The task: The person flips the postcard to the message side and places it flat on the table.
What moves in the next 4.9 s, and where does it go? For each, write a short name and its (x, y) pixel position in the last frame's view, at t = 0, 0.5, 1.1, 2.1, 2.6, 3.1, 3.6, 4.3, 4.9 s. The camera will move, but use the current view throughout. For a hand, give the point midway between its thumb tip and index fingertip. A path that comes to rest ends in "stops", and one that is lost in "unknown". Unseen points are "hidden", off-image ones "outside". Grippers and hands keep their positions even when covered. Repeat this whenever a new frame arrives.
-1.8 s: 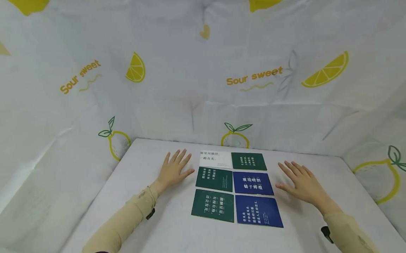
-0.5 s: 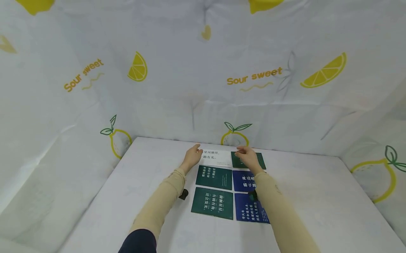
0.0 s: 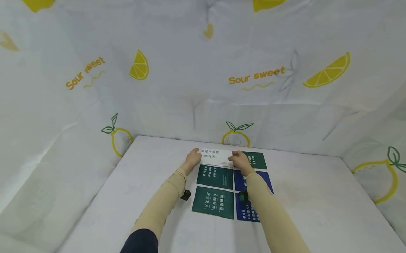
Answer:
white postcard with dark text: (216, 157) (216, 157) (216, 153) (217, 149) (215, 154) stops
left hand: (203, 151) (204, 152) (204, 149) (207, 147) (205, 154) (205, 160) (204, 161) (206, 155) (230, 152)
right hand: (236, 155) (236, 155) (237, 153) (237, 149) (234, 159) (234, 162) (234, 162) (241, 156) (263, 156)

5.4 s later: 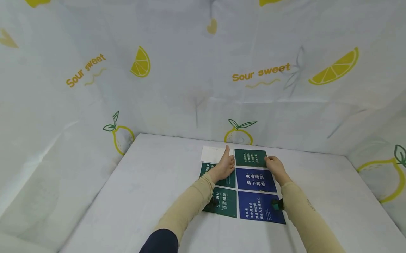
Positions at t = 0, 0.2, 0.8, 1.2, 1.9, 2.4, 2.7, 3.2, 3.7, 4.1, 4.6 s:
dark green postcard with pale text: (251, 158) (251, 158) (252, 157) (250, 152) (247, 147) (245, 149) (247, 151) (250, 158) stops
left hand: (236, 152) (237, 152) (235, 148) (236, 149) (235, 146) (236, 149) (237, 154) (241, 162) (244, 165) stops
right hand: (274, 158) (275, 158) (278, 158) (276, 153) (270, 147) (267, 151) (269, 155) (271, 162) (273, 164) (272, 166) (272, 159)

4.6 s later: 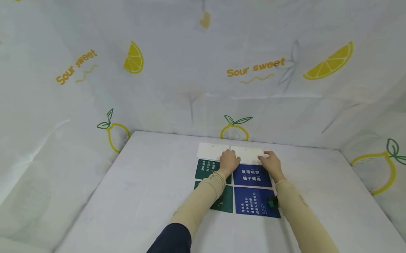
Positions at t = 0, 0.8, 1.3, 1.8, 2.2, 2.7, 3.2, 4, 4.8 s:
teal green postcard with white text: (213, 171) (213, 171) (213, 172) (213, 169) (214, 165) (215, 164) (213, 159) (212, 167) (211, 170)
left hand: (241, 158) (224, 163) (212, 169) (203, 163) (202, 162) (200, 157) (198, 155) (203, 167) (203, 171)
right hand: (268, 155) (239, 162) (231, 170) (234, 168) (237, 167) (239, 161) (239, 160) (232, 171) (231, 174)

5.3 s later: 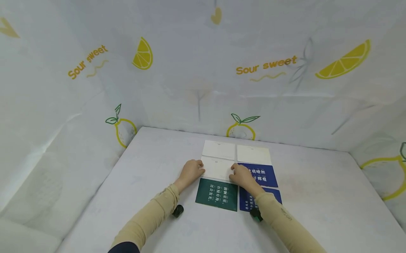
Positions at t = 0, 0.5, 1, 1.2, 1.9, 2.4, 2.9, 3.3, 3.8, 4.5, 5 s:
blue postcard with two lines of large text: (258, 175) (258, 175) (258, 175) (258, 175) (257, 176) (258, 172) (256, 170) (257, 170) (259, 166) (257, 173) (257, 174)
left hand: (209, 169) (215, 163) (237, 165) (244, 168) (249, 173) (248, 169) (243, 167) (243, 164) (246, 161) (249, 171) (250, 174)
right hand: (236, 173) (242, 165) (262, 166) (269, 168) (279, 173) (280, 173) (280, 174) (283, 169) (288, 168) (281, 176) (279, 177)

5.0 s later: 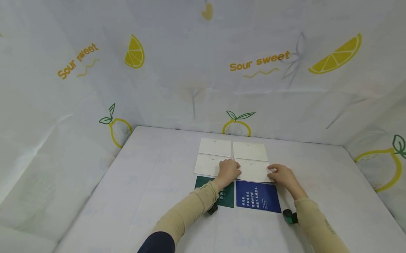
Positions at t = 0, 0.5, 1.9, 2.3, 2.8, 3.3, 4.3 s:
teal green postcard with three columns of text: (215, 192) (215, 192) (215, 192) (213, 191) (213, 188) (215, 183) (214, 178)
left hand: (246, 170) (244, 172) (210, 185) (205, 184) (201, 184) (200, 177) (198, 174)
right hand: (275, 173) (274, 174) (237, 187) (237, 187) (238, 188) (241, 180) (243, 176)

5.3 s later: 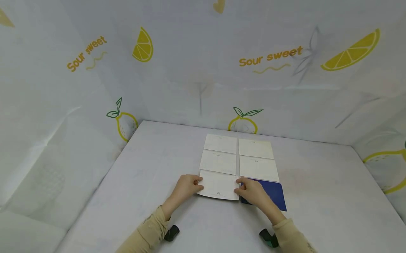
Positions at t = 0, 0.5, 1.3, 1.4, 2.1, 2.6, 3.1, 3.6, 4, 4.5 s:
blue postcard with four columns of text: (264, 195) (264, 195) (264, 195) (264, 195) (263, 194) (264, 194) (264, 195) (261, 188) (257, 183) (255, 180)
left hand: (207, 185) (206, 184) (209, 182) (215, 180) (249, 193) (255, 195) (253, 194) (246, 188) (240, 182) (238, 175)
right hand: (241, 188) (238, 188) (240, 186) (243, 185) (273, 187) (286, 190) (288, 190) (290, 190) (286, 184) (284, 181)

